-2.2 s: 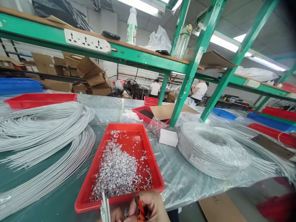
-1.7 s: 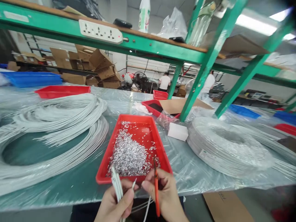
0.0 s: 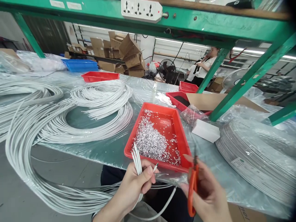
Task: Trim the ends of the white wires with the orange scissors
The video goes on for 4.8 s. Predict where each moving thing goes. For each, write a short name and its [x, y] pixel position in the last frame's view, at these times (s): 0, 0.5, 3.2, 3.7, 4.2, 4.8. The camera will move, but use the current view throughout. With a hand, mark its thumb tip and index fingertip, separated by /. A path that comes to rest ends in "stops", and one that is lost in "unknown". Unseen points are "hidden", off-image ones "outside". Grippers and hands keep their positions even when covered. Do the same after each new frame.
orange scissors: [193, 180] [179, 164] hidden [177, 186] [178, 181] [172, 178]
bunch of white wires: [137, 163] [142, 171] [129, 163] [140, 168] [145, 162] [143, 158]
left hand: [154, 166]/[155, 175] [164, 173]/[158, 177] [148, 162]/[149, 166] [159, 168]/[161, 171] [160, 164]/[162, 178] [157, 154]/[159, 166]
right hand: [181, 174]/[187, 156] [166, 163]/[165, 150] unknown

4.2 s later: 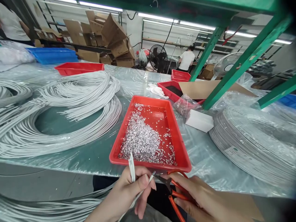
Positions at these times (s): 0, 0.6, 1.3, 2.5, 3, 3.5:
orange scissors: [173, 190] [165, 184] [179, 163] [175, 137] [178, 155] [176, 185]
bunch of white wires: [133, 171] [130, 166] [130, 167] [144, 177] [142, 168] [133, 172]
left hand: [151, 174]/[154, 188] [146, 161]/[150, 172] [147, 161]/[149, 173] [160, 176]/[159, 184] [143, 171]/[149, 171] [152, 169]/[154, 175]
right hand: [181, 199]/[164, 173] [169, 210]/[159, 169] [165, 167]/[169, 147] [169, 141]/[171, 127] [171, 161]/[169, 141] [177, 199]/[166, 168]

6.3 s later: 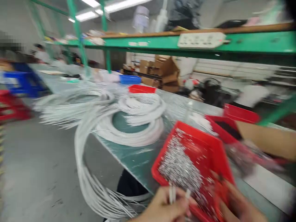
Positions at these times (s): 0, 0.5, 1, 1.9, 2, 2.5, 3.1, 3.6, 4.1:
orange scissors: [219, 196] outside outside outside outside outside outside outside outside
bunch of white wires: [173, 194] [179, 208] [173, 195] [176, 199] [179, 203] [183, 206] [187, 203] [181, 205] [184, 207]
left hand: [192, 200]/[198, 207] [194, 218]/outside [193, 208]/[189, 212] [197, 215]/outside [203, 221]/outside outside [209, 218]/outside [207, 221]/outside outside
right hand: [214, 193]/[212, 180] outside/[232, 200] outside outside outside outside outside outside [231, 208]/[225, 218]

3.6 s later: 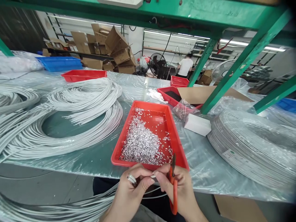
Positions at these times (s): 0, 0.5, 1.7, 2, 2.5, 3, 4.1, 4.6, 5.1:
orange scissors: [173, 182] [185, 161] [167, 179] [169, 181] [178, 180] [171, 167] [174, 180] [178, 163] [160, 188]
bunch of white wires: [132, 180] [135, 179] [128, 174] [129, 175] [137, 181] [136, 182] [145, 181] [137, 179] [140, 180]
left hand: [153, 177]/[154, 183] [150, 184]/[157, 197] [146, 168]/[149, 172] [146, 171]/[152, 176] [153, 178]/[157, 193] [150, 180]/[154, 195] [150, 179]/[158, 177] [141, 180]/[143, 182] [145, 173]/[143, 179]
right hand: [153, 182]/[155, 182] [165, 157]/[164, 166] [172, 197]/[160, 170] [172, 191]/[160, 170] [162, 189]/[155, 179] [151, 187]/[159, 181] [152, 180]/[161, 181] [172, 173]/[169, 151] [163, 200]/[151, 172]

